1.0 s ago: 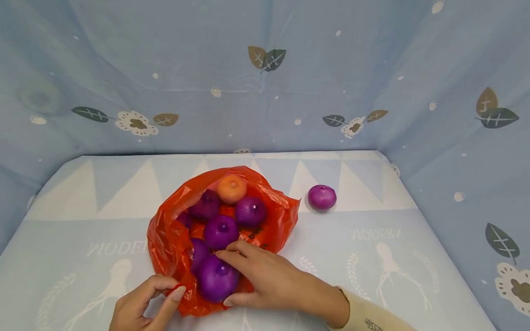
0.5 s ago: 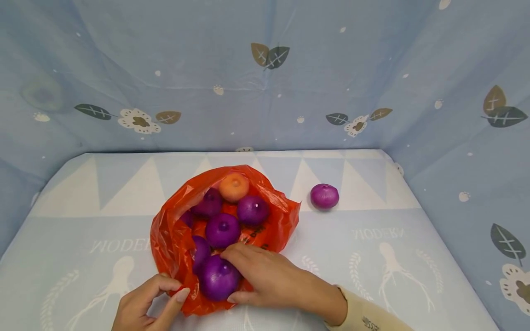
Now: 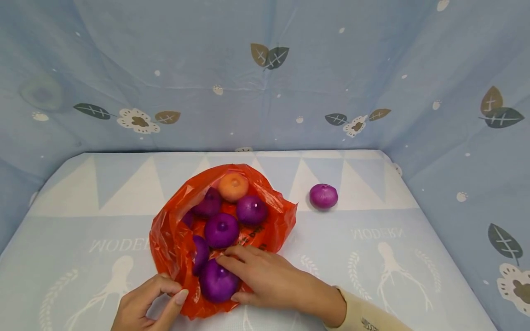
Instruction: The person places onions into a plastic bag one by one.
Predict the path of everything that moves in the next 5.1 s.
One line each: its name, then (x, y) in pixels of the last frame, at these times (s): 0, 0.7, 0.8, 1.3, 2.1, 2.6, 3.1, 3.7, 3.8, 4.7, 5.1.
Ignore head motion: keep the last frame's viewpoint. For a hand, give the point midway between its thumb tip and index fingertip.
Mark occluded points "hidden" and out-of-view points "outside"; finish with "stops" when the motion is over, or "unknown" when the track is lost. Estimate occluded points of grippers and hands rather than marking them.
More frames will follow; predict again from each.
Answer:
magenta-purple onion: (324, 196) (324, 196) (324, 196) (324, 196) (324, 196) (324, 196) (324, 196) (323, 196) (323, 196) (321, 209) (322, 213)
right hand: (221, 280) (246, 269) (257, 266) (297, 241) (320, 215) (326, 200) (327, 203) (324, 200) (323, 200) (323, 211) (323, 217)

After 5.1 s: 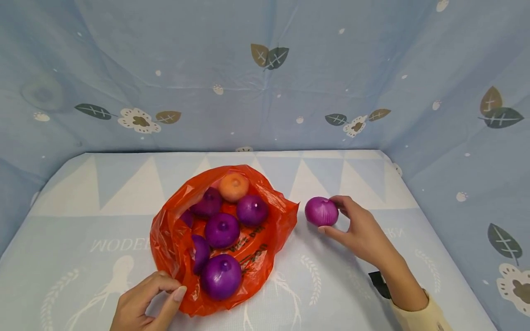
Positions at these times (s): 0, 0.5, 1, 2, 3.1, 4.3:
magenta-purple onion: (321, 212) (321, 224) (283, 254) (244, 248) (248, 247) (247, 244)
right hand: (323, 217) (322, 229) (283, 257) (248, 252) (243, 247) (246, 247)

